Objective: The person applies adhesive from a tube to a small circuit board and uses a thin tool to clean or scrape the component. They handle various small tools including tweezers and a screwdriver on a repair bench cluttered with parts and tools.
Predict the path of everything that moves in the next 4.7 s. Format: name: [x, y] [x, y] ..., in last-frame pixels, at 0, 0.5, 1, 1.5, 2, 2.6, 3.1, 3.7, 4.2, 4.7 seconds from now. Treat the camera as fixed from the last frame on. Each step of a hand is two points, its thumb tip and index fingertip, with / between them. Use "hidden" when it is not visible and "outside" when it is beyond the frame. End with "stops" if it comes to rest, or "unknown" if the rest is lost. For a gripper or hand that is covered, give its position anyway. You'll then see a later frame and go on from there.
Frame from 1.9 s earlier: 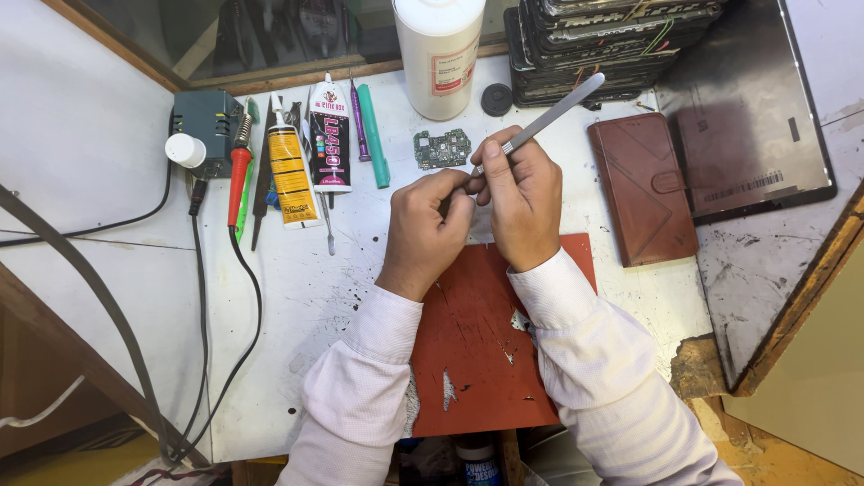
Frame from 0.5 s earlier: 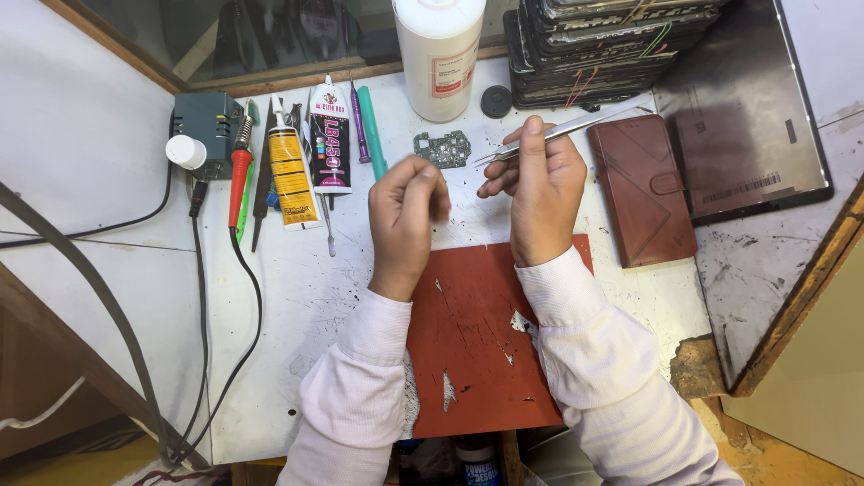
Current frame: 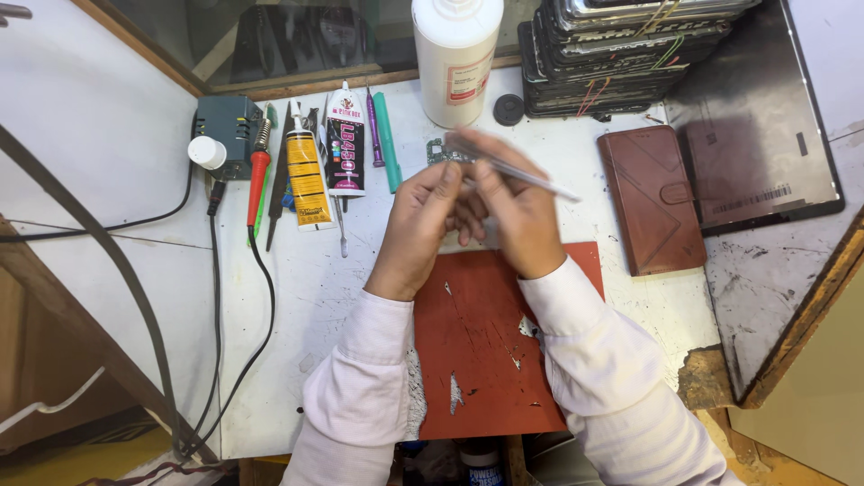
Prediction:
silver metal tweezers: [513, 170] [360, 157] [348, 135] stops
green utility knife: [387, 142] [387, 142] [387, 142] [387, 142] [387, 142] [397, 134] [481, 122] [449, 129] [431, 161] [428, 165]
purple precision screwdriver: [374, 130] [374, 130] [374, 130] [374, 130] [374, 130] [374, 130] [374, 130] [359, 120] [400, 193] [380, 153]
left hand: [453, 171]/[479, 184] [375, 162]/[356, 146] [378, 163]/[364, 157] [359, 144]/[356, 153] [405, 165]/[383, 179] [411, 164]/[391, 178] [405, 151]/[384, 151] [352, 142]/[340, 147] [362, 144]/[365, 138] [391, 158]/[410, 143]
right hand: [478, 165]/[461, 133] [465, 168]/[465, 149] [457, 181]/[456, 176] [410, 312]/[407, 281] [435, 156]/[446, 161] [437, 155]/[430, 146] [462, 132]/[449, 126] [442, 142]/[436, 137] [412, 177]/[409, 164] [410, 185]/[407, 181]

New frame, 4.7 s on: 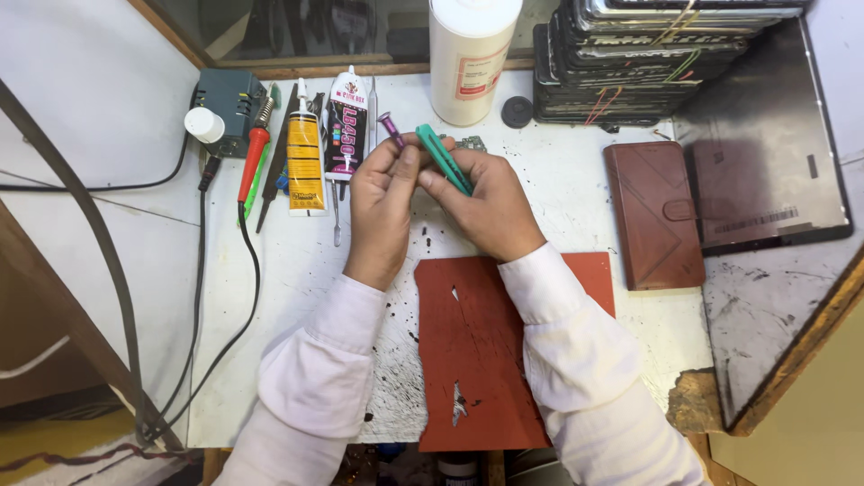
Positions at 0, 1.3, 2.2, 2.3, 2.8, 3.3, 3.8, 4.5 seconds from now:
green utility knife: [445, 161] [460, 162] [452, 167] [452, 167] [449, 170] [495, 163] stops
purple precision screwdriver: [400, 143] [412, 144] [411, 139] [410, 139] [411, 142] [428, 148] [436, 164] [447, 163]
left hand: [411, 148]/[430, 137] [420, 155]/[421, 126] [415, 150]/[425, 132] [415, 150]/[425, 131] [418, 151]/[426, 134] [430, 160]/[429, 125] [443, 167]/[442, 128] [446, 173]/[451, 139]
right hand: [426, 179]/[423, 175] [434, 164]/[437, 134] [426, 165]/[436, 141] [425, 165]/[435, 140] [425, 167]/[437, 143] [448, 151]/[455, 144] [454, 157]/[451, 150] [466, 161]/[468, 169]

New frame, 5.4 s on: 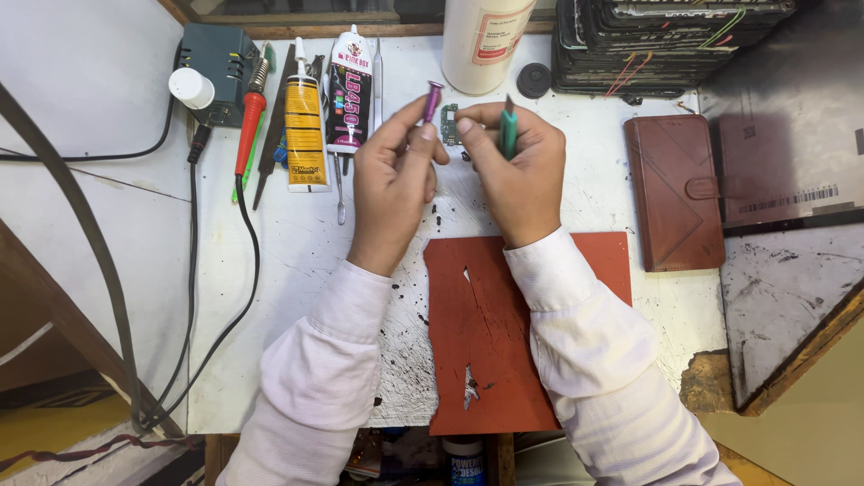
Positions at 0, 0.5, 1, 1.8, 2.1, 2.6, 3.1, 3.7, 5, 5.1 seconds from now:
purple precision screwdriver: [427, 115] [448, 124] [462, 135] [462, 135] [462, 135] [459, 135] [460, 135] [460, 135] [447, 128] [450, 127]
left hand: [429, 130]/[434, 96] [453, 140]/[451, 99] [461, 155]/[468, 118] [454, 150]/[477, 136] [453, 150]/[476, 134] [449, 149]/[474, 133] [447, 150]/[474, 133] [443, 146]/[474, 132] [454, 139]/[453, 91] [455, 140]/[454, 94]
right hand: [463, 122]/[459, 116] [462, 129]/[459, 116] [476, 128]/[478, 137] [488, 132]/[477, 139] [488, 135]/[478, 141] [490, 139]/[481, 143] [492, 140]/[487, 145] [497, 142]/[492, 142] [465, 128]/[463, 109] [467, 125]/[465, 109]

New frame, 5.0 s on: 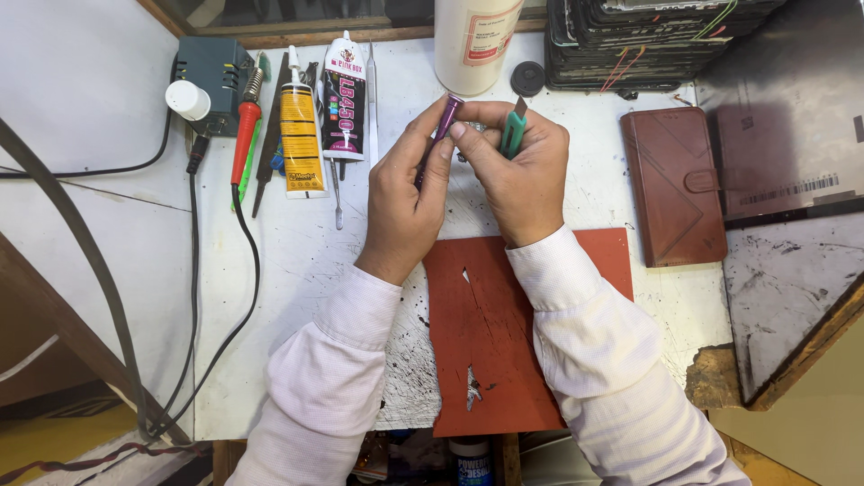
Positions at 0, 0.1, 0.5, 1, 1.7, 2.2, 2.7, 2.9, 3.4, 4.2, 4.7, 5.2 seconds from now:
green utility knife: [512, 138] [512, 138] [503, 139] [506, 137] [508, 141] [508, 141] [509, 142] [504, 143] [506, 149] [520, 150] [516, 153] [494, 154]
purple precision screwdriver: [440, 131] [443, 130] [453, 129] [449, 127] [447, 125] [445, 124] [439, 121] [438, 120] [412, 112] [390, 125] [352, 111] [318, 99]
left hand: [448, 141]/[445, 94] [449, 143]/[446, 96] [453, 147]/[453, 106] [447, 145]/[462, 116] [441, 143]/[466, 119] [437, 139]/[465, 120] [432, 134]/[463, 115] [432, 135]/[460, 113] [408, 124]/[430, 97] [407, 124]/[398, 108] [379, 121]/[382, 106] [318, 116]/[309, 97]
right hand: [458, 130]/[456, 111] [460, 127]/[458, 111] [471, 126]/[463, 125] [473, 130]/[463, 130] [475, 132]/[466, 130] [476, 130]/[467, 132] [479, 128]/[470, 132] [479, 136]/[468, 140] [468, 128]/[457, 117] [491, 124]/[484, 113] [512, 124]/[501, 122] [488, 111]/[476, 111]

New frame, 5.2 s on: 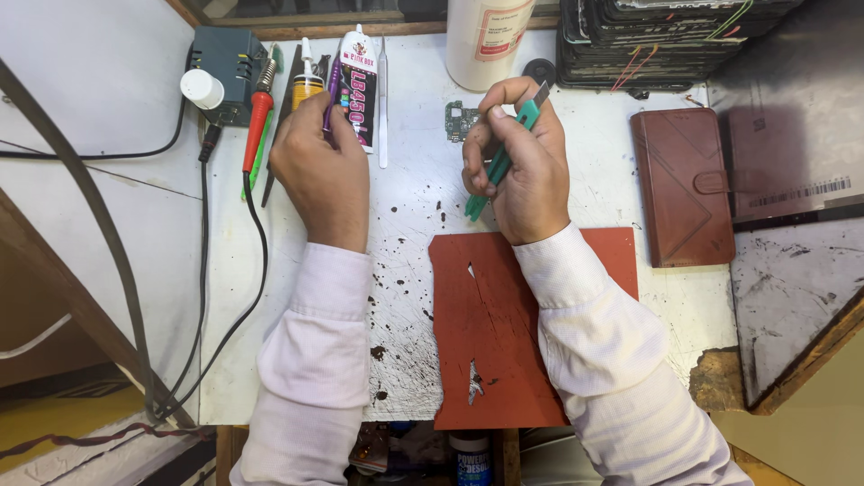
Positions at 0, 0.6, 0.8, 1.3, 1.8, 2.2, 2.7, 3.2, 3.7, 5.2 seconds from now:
green utility knife: [506, 151] [496, 150] [508, 152] [525, 155] [524, 132] [490, 149] [518, 135] [516, 172] [531, 161] [523, 139]
left hand: [333, 111]/[324, 92] [441, 132]/[431, 108] [457, 138]/[455, 113] [383, 123]/[396, 169] [455, 138]/[457, 135] [434, 132]/[431, 123] [460, 147]/[453, 128] [460, 142]/[460, 129] [747, 344]/[782, 336] [418, 130]/[406, 102]
right hand: [502, 108]/[490, 109] [469, 119]/[464, 132] [472, 126]/[462, 133] [514, 100]/[496, 115] [495, 147]/[509, 121] [474, 157]/[476, 144] [483, 134]/[485, 138] [489, 135]/[466, 133] [507, 120]/[498, 117] [463, 142]/[465, 117]

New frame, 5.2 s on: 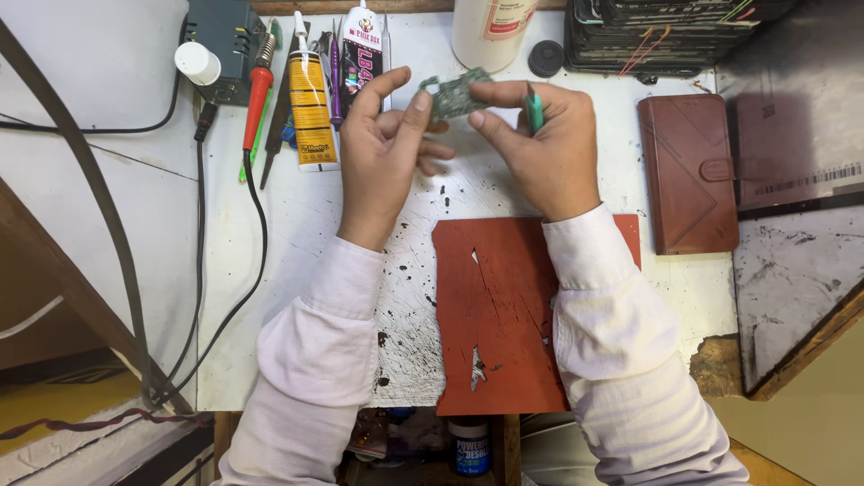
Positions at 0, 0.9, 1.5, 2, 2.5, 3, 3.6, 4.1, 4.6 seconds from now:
green utility knife: [535, 113] [492, 117] [479, 121] stops
small green circuit board: [456, 94] [432, 87] [424, 102] [425, 105] [420, 103] [418, 103] [415, 103] [414, 101] [422, 103]
left hand: [425, 102]/[411, 73] [430, 108]/[400, 57] [434, 108]/[426, 78] [437, 108]/[432, 88] [435, 105]/[428, 88] [432, 103]/[426, 85] [435, 104]/[423, 93] [432, 101]/[424, 85] [435, 108]/[430, 85]
right hand: [472, 116]/[473, 89] [462, 109]/[487, 67] [452, 115]/[467, 103] stops

